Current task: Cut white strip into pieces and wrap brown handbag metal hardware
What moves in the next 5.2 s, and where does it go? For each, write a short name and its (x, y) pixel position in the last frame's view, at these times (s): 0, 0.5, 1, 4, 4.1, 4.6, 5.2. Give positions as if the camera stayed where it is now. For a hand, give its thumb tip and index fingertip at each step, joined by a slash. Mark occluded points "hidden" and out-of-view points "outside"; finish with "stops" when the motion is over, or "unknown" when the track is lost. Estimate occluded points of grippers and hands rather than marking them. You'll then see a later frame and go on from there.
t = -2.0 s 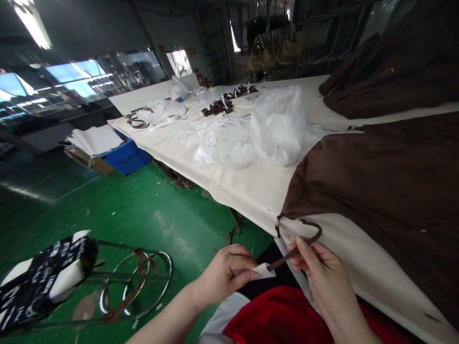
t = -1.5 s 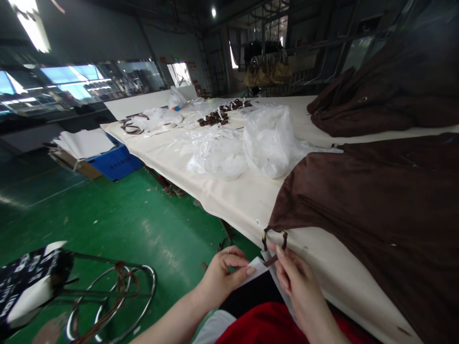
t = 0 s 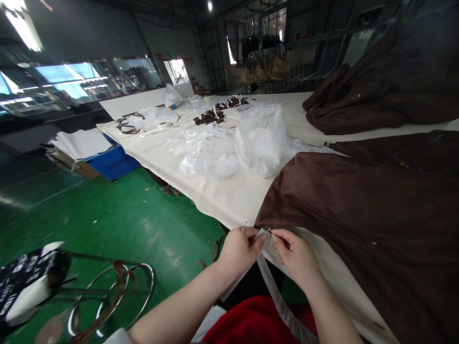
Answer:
white wrapping strip: (257, 239) (250, 241) (251, 239) (241, 243) (239, 244) (238, 247) (237, 250)
left hand: (265, 238)/(261, 249) (254, 239)/(252, 251) (247, 254)/(254, 241) (243, 244)/(240, 257) (239, 247)/(238, 261) (236, 249)/(237, 265) (239, 245)/(235, 262)
right hand: (275, 238)/(270, 234) (255, 241)/(255, 258) (254, 236)/(255, 253) (286, 268)/(286, 278) (253, 250)/(257, 268) (237, 247)/(243, 263) (240, 246)/(235, 250)

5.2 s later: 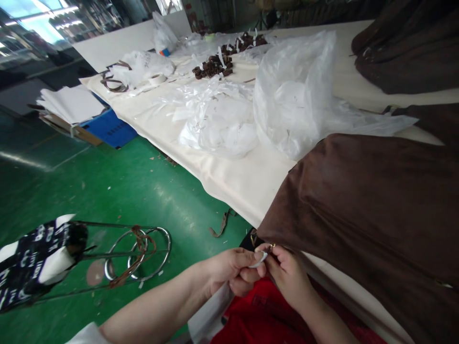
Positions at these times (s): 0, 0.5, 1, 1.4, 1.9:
white wrapping strip: (260, 259) (210, 268) (207, 272) (225, 312) (225, 314)
left hand: (264, 256)/(258, 276) (258, 264)/(260, 252) (255, 262)/(260, 245) (265, 260)/(258, 267) (265, 269)/(260, 275)
right hand: (262, 253)/(255, 254) (282, 255)/(270, 263) (264, 265)/(263, 272) (266, 262)/(260, 267) (266, 257)/(261, 267)

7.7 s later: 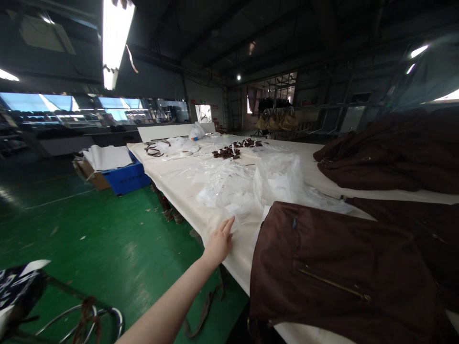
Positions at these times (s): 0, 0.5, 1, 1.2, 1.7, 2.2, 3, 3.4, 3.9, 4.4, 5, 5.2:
white wrapping strip: (240, 218) (240, 218) (304, 334) outside (281, 338) outside (294, 337) (291, 343) outside outside outside outside
left hand: (230, 234)/(234, 216) (247, 233)/(238, 209) outside outside (291, 320)/(286, 328) outside (282, 343)/outside outside outside outside (343, 332)/(322, 337) (352, 319)/(337, 326)

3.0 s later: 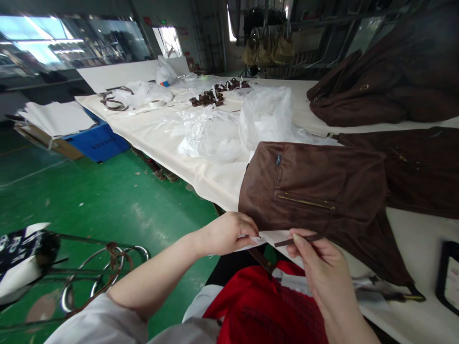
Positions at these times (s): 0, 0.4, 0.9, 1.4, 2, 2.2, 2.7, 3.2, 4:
white wrapping strip: (269, 238) (267, 242) (259, 251) (251, 255) (269, 248) (278, 242) (290, 224) (288, 219) (320, 212)
left hand: (260, 243)/(261, 249) (266, 250)/(266, 254) (268, 255)/(267, 256) (292, 251)/(281, 253) (307, 230)/(291, 235) (316, 222)/(304, 228) (325, 210)/(315, 216) (324, 211)/(316, 209) (316, 212)/(314, 213)
right hand: (295, 238)/(293, 233) (288, 240)/(285, 236) (285, 242)/(281, 238) (321, 232)/(302, 230) (338, 226)/(328, 214) (339, 226)/(332, 215) (338, 226)/(331, 218) (327, 211)/(319, 218) (319, 211)/(317, 220)

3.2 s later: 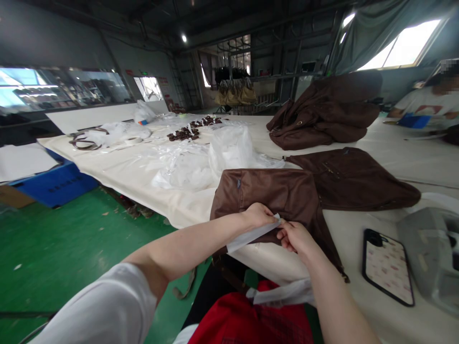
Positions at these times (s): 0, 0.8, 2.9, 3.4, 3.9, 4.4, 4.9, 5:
white wrapping strip: (253, 234) (276, 222) (245, 246) (240, 252) (242, 258) (243, 259) (247, 269) (249, 273)
left hand: (279, 221)/(275, 221) (272, 223)/(272, 224) (270, 223)/(267, 231) (275, 226)/(271, 233) (270, 231)/(273, 240) (272, 227)/(271, 236) (280, 234)/(276, 243) (280, 230)/(279, 245)

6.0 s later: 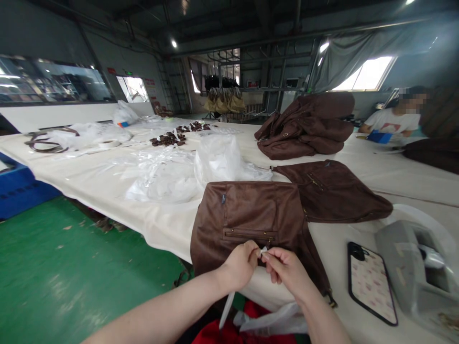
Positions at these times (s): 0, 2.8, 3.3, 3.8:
brown handbag: (334, 191) (322, 187) (296, 209) (263, 235)
left hand: (261, 250)/(259, 258) (196, 217)/(195, 225) (195, 217)/(196, 225) (190, 215)/(195, 222)
right hand: (263, 252)/(263, 264) (311, 201)/(313, 204) unknown

